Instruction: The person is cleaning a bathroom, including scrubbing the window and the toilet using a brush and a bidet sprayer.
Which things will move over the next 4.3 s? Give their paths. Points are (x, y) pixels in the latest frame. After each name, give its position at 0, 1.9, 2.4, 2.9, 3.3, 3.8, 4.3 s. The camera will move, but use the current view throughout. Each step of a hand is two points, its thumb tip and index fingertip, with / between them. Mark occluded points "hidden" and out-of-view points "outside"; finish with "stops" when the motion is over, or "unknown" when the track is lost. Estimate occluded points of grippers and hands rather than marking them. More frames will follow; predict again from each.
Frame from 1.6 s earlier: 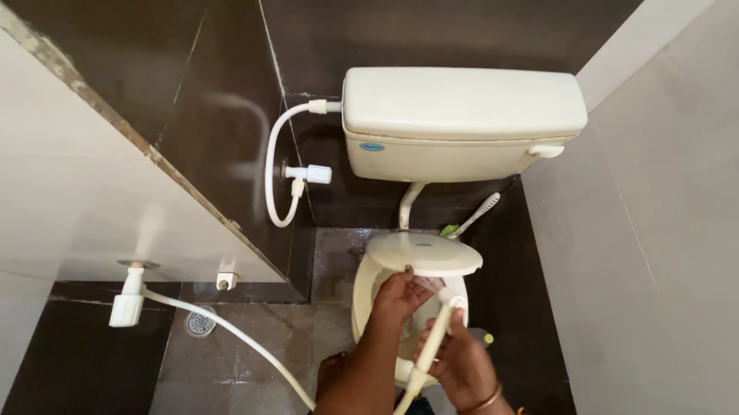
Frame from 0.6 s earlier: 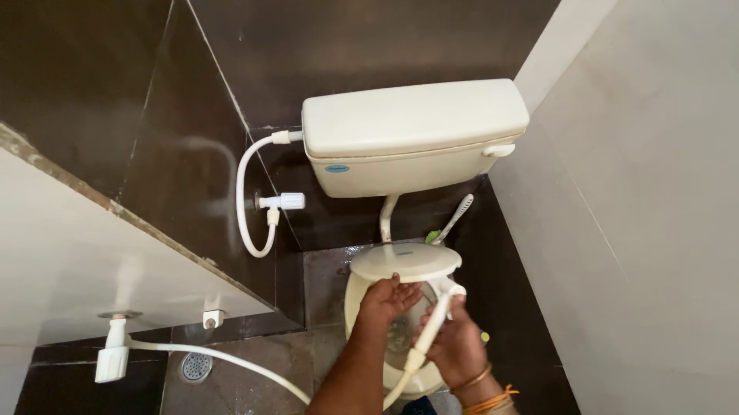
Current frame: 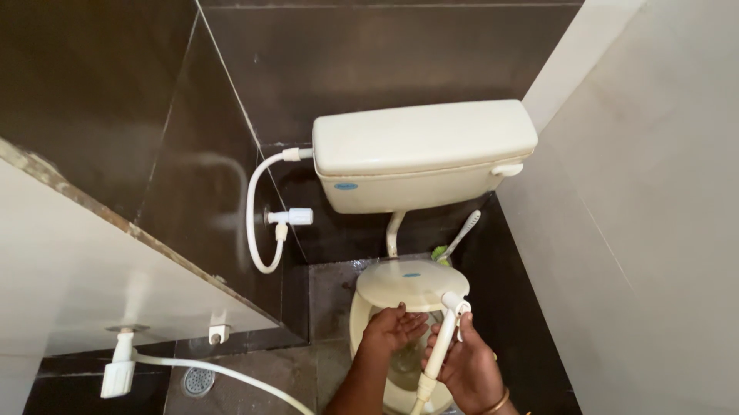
white bidet sprayer: (445, 334) (440, 354) (446, 266) (447, 267) (498, 259) (521, 229) (502, 209)
cream toilet lid: (412, 284) (430, 287) stops
right hand: (471, 316)/(435, 329) (464, 338)/(433, 352) (468, 254)/(435, 257) (469, 255)/(437, 260) (530, 252)/(487, 249) (561, 218)/(511, 219) (538, 193)/(492, 200)

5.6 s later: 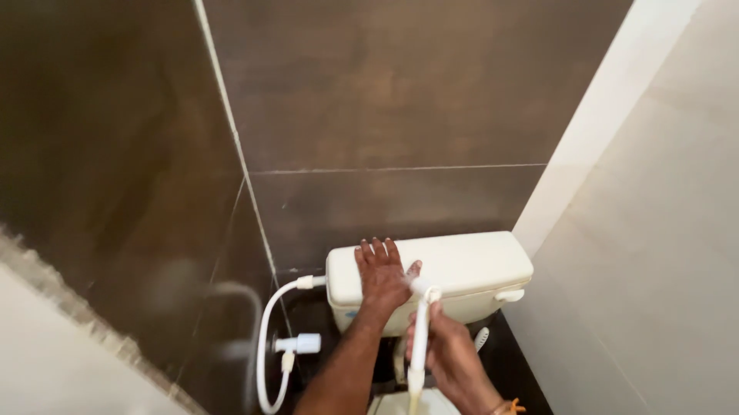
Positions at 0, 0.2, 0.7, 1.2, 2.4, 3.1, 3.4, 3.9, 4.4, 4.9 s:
white bidet sprayer: (421, 326) (452, 320) (507, 345) (521, 359) (394, 336) (395, 392) (475, 385) (460, 389) (498, 390) outside
left hand: (414, 265)/(384, 239) (436, 260)/(408, 245) (465, 266)/(446, 240) (469, 265)/(452, 241) (371, 269)/(359, 258) (371, 292)/(335, 297) (370, 303)/(379, 314) (384, 296)/(407, 315) (464, 284)/(474, 321) (516, 325)/(512, 330)
right hand: (439, 303)/(412, 318) (478, 303)/(443, 312) (541, 339)/(499, 334) (559, 356)/(515, 345) (414, 318)/(383, 327) (411, 378)/(387, 384) (503, 372)/(469, 371) (486, 376)/(451, 375) (529, 385)/(489, 378) outside/(515, 405)

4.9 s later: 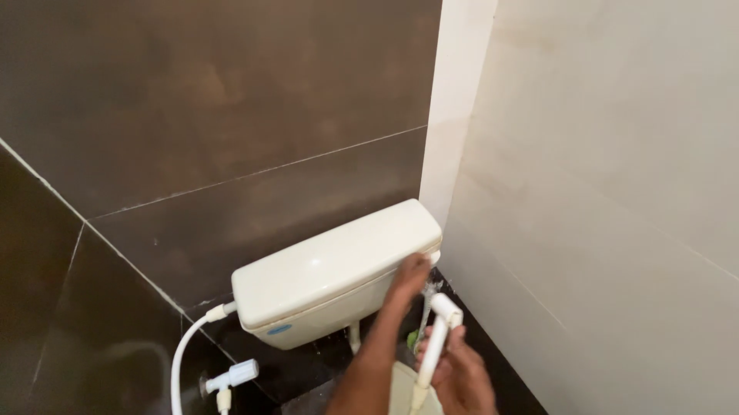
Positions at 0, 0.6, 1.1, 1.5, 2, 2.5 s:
white bidet sprayer: (436, 339) (392, 326) (348, 348) (338, 374) (291, 347) (290, 344)
left hand: (427, 258)/(427, 264) (376, 299)/(386, 315) (344, 355)/(347, 354) (333, 383)/(341, 380) (289, 352)/(301, 342) (287, 351)/(294, 339)
right hand: (463, 329)/(429, 331) (410, 302)/(385, 311) (368, 275)/(352, 286) (320, 282)/(310, 282) (277, 315)/(267, 292) (259, 287)/(252, 246)

